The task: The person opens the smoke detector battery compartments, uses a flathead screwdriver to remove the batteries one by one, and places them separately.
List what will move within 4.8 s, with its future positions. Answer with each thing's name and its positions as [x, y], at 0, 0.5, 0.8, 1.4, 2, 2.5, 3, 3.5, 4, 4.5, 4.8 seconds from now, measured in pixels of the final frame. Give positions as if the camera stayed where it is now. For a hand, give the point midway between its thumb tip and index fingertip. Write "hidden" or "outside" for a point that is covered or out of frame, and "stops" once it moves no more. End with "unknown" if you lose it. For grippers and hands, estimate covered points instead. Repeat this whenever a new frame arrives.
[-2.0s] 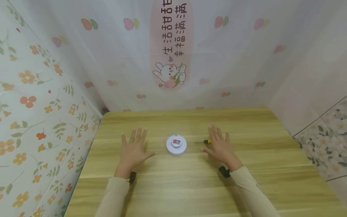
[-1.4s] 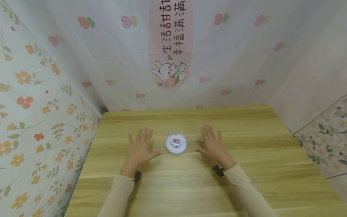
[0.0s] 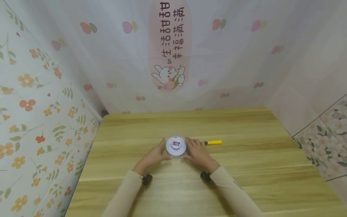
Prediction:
round white smoke detector: [176, 146] [176, 147] [176, 147] [176, 148] [176, 150] [178, 150] [177, 149] [176, 151] [176, 154] stops

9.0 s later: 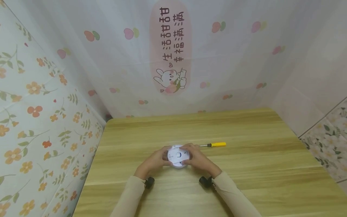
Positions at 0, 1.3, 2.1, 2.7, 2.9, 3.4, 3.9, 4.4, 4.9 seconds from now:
white mounting plate cover: [178, 155] [179, 155] [179, 156] [179, 156] [179, 155] [182, 154] [190, 154] [205, 156] [213, 158]
right hand: [182, 156] [180, 156] [181, 158] [181, 157] [180, 157] [183, 156] [192, 155] [206, 157] [216, 159]

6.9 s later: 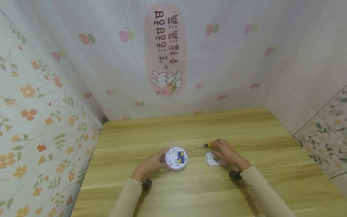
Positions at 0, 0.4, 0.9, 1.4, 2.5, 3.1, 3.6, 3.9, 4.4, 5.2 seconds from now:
yellow-handled screwdriver: [209, 145] [209, 145] [207, 144] [208, 146] [203, 151] [196, 157] [195, 161] [194, 163] [194, 164] [193, 162]
right hand: [213, 149] [210, 146] [209, 145] [209, 146] [205, 152] [197, 159] [197, 163] [196, 165] [196, 167] [194, 164]

